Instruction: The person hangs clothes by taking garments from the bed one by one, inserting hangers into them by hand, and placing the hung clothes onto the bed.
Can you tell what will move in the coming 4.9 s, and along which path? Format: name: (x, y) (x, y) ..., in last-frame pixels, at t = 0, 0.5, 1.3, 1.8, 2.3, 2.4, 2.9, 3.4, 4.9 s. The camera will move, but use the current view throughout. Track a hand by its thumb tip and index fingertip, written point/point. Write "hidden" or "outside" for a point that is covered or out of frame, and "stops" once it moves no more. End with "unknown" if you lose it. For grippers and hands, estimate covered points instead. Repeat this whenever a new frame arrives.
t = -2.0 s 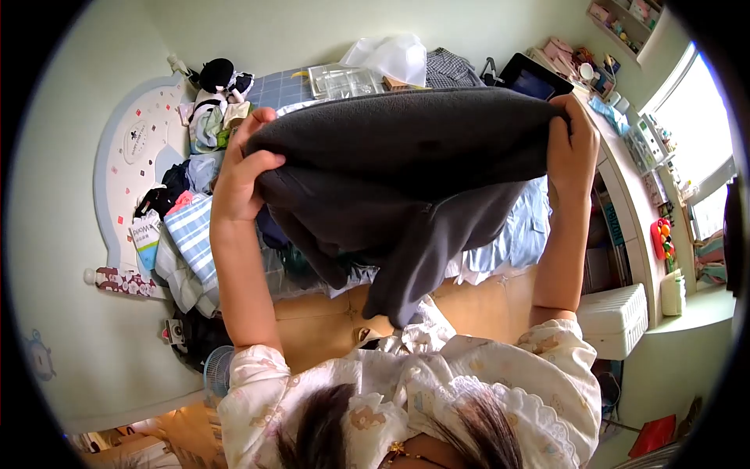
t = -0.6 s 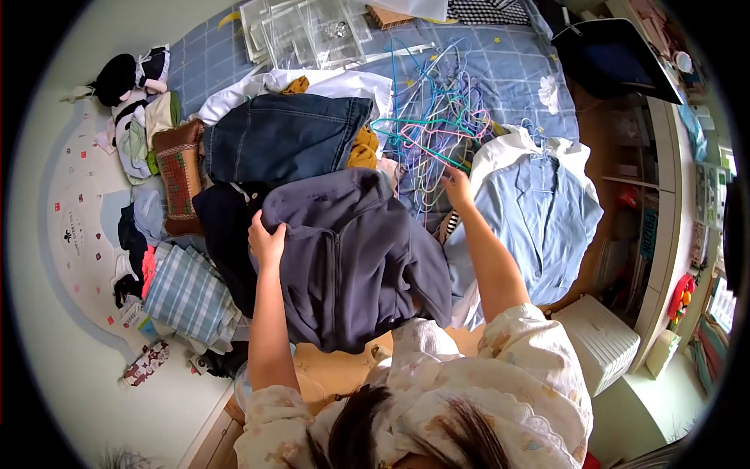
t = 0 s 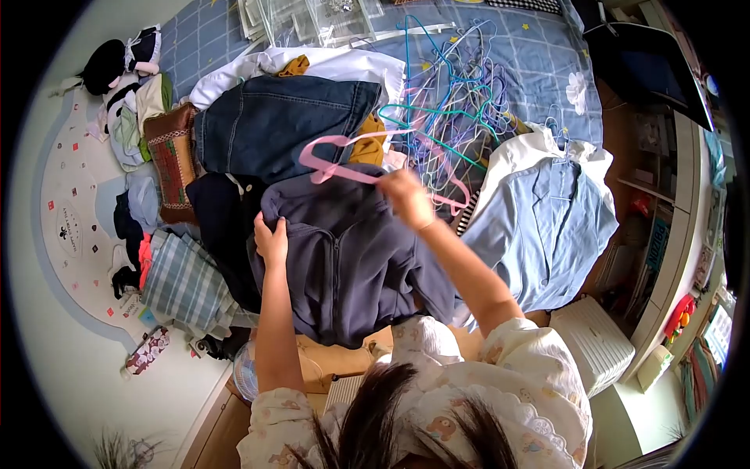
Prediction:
dark gray zip-up jacket: (349, 258) (340, 271) (334, 365) (351, 428) (353, 461) (350, 466) outside outside outside
pink plastic hanger: (389, 164) (326, 191) (321, 290) (337, 383) outside outside outside outside outside
left hand: (281, 218)/(261, 212) (274, 227)/(259, 218) (247, 337)/(233, 334) (295, 426)/(281, 419) outside outside outside outside outside
right hand: (388, 192)/(382, 186) (390, 192)/(394, 185) (387, 280)/(403, 276) (399, 391)/(409, 383) (359, 417)/(348, 399) (366, 419)/(358, 408) outside outside outside

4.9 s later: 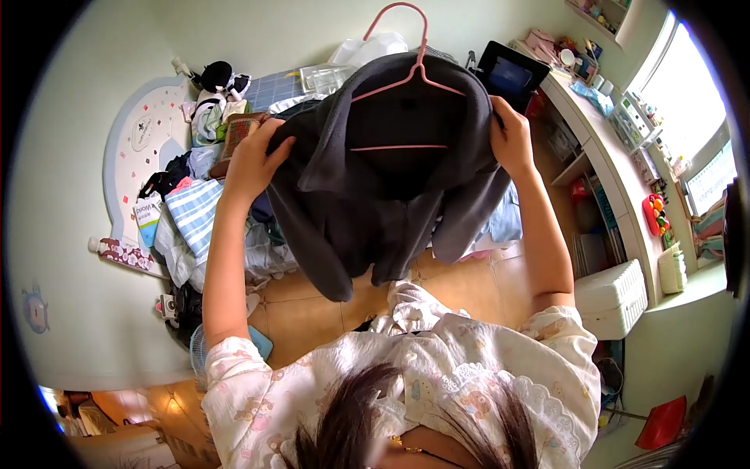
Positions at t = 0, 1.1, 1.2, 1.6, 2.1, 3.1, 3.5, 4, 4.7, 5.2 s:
dark gray zip-up jacket: (381, 199) (415, 198) (411, 200) (387, 187) (407, 183) (456, 195) (509, 226) (489, 166) (467, 177) (467, 177)
pink plastic hanger: (410, 100) (445, 99) (442, 127) (412, 101) (422, 94) (498, 124) (561, 201) (486, 116) (467, 136) (467, 136)
navy hooded knit cardigan: (282, 203) (282, 203) (282, 203) (282, 203) (282, 203) (282, 203) (282, 203) (282, 203) (282, 203) (291, 93)
left hand: (290, 138)/(286, 129) (339, 114)/(351, 95) (337, 124)/(345, 107) (313, 111)/(315, 93) (325, 117)/(325, 109) (393, 132)/(392, 120) (480, 178)/(485, 163) (458, 110)/(460, 101) (395, 222)/(382, 208) (323, 161)/(306, 160)
right hand: (490, 115)/(482, 99) (531, 134)/(522, 122) (564, 125)/(556, 120) (492, 147)/(488, 133) (512, 126)/(511, 119) (579, 169)/(580, 153) (604, 208)/(606, 195) (522, 112)/(523, 106) (477, 208)/(473, 209) (387, 169)/(384, 170)

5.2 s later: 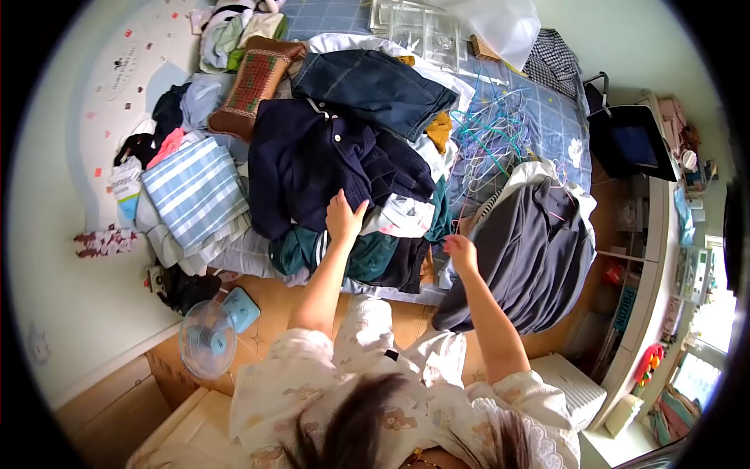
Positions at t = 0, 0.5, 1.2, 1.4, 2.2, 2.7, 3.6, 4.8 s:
navy hooded knit cardigan: (328, 164) (263, 143) (304, 307) (301, 295) (230, 158) (226, 152) (103, 247) (414, 369)
left hand: (365, 202)/(340, 189) (325, 224)/(327, 214) (383, 374)/(389, 363) (373, 361)/(375, 344) (287, 196)/(290, 181) (273, 216)/(254, 194) (252, 198)/(254, 175) (65, 320)/(34, 273)
right hand: (450, 243)/(445, 240) (341, 194)/(365, 178) (397, 378)/(400, 377) (401, 359)/(404, 352) (322, 181)/(314, 179) (340, 170)/(333, 151) (445, 197)/(441, 175) (649, 413)/(659, 410)

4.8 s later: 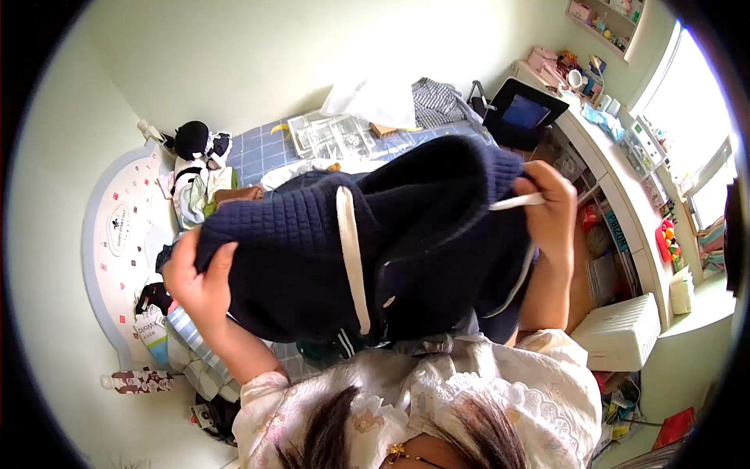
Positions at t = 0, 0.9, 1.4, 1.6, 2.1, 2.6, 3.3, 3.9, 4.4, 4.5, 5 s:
navy hooded knit cardigan: (381, 252) (388, 243) (385, 226) (386, 238) (383, 256) (378, 245) (368, 264) (407, 272) (394, 307) (390, 312) (386, 373)
teal plastic hanger: (418, 191) (418, 191) (418, 191) (419, 192) (415, 156) (415, 182) (423, 252) (438, 222) (404, 247) (396, 255) (353, 317)
left hand: (230, 238)/(208, 227) (328, 227)/(323, 213) (355, 208)/(349, 203) (362, 214)/(347, 216) (357, 231)/(350, 236) (351, 228)/(350, 230) (406, 243)/(397, 240) (381, 242)/(368, 244) (350, 287)/(342, 284) (334, 299)/(326, 297) (303, 376)/(298, 368)
right hand: (511, 182)/(515, 176) (428, 222)/(425, 217) (439, 190)/(441, 182) (435, 186)/(437, 182) (438, 146)/(441, 152) (413, 166)/(420, 165) (414, 237)/(418, 238) (451, 206)/(454, 201) (412, 307)/(409, 278) (401, 333)/(400, 294) (460, 361)/(461, 348)

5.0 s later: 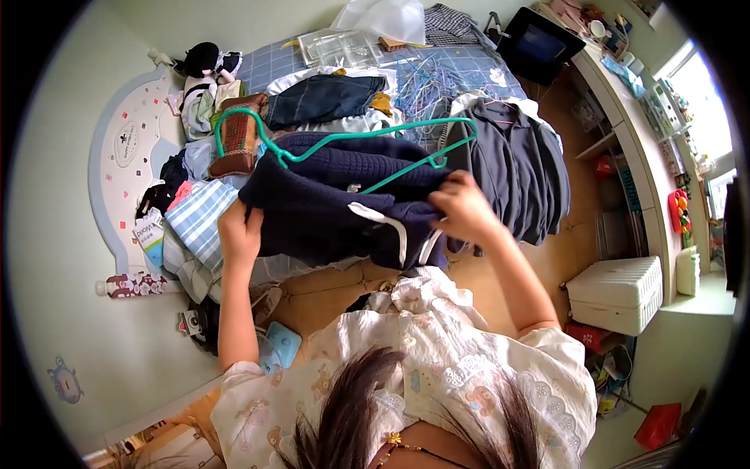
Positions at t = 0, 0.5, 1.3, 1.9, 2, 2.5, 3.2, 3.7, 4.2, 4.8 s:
navy hooded knit cardigan: (346, 211) (396, 186) (378, 168) (384, 155) (385, 154) (404, 167) (395, 155) (406, 151) (420, 161) (522, 189)
teal plastic hanger: (322, 158) (370, 147) (406, 70) (446, 24) (440, 35) (387, 87) outside outside outside (569, 68)
left hand: (257, 202)/(255, 194) (298, 216)/(289, 207) (185, 92)/(188, 97) (193, 118)/(184, 118) (177, 106)/(167, 106) (252, 150)/(244, 129) (168, 119)/(158, 101) (186, 97)/(172, 94) (227, 70)/(225, 57) (544, 152)/(539, 121)
right hand: (434, 222)/(436, 204) (523, 155)/(513, 141) (520, 161)/(520, 109) (545, 130)/(555, 82) (547, 125)/(556, 79) (565, 148)/(558, 115) (646, 126)/(641, 105) (599, 89)/(598, 79) (596, 109)/(609, 95) (671, 212)/(678, 207)

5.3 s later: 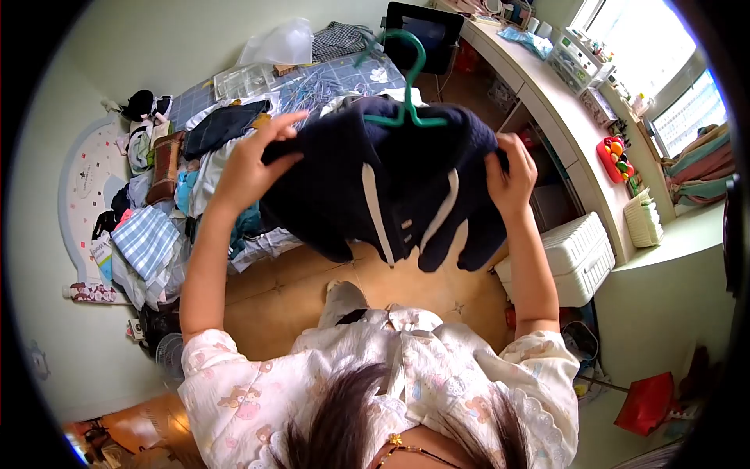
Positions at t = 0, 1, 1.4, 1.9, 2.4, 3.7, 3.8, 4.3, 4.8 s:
navy hooded knit cardigan: (393, 188) (381, 156) (380, 166) stops
teal plastic hanger: (407, 114) (370, 81) (360, 90) (360, 90) (360, 90) (360, 90) (360, 90) hidden hidden
light gray collared shirt: (211, 176) (211, 176) (211, 176) (211, 176) (227, 168) (219, 177) (217, 178) (172, 131) (182, 165)
left hand: (296, 153)/(302, 116) (325, 98)/(328, 85) (324, 147)/(323, 128) (246, 189)/(236, 179) (247, 177)/(240, 171) (218, 215)/(212, 201) (209, 209)/(203, 190) (72, 135)/(78, 129) (85, 119)/(92, 119)
right hand: (490, 149)/(495, 139) (407, 80)/(412, 67) (390, 111)/(393, 99) (310, 165)/(310, 165) (273, 174)/(273, 174) (263, 181)/(260, 181) (250, 163)/(249, 166) (162, 68)/(157, 52) (169, 53)/(177, 55)

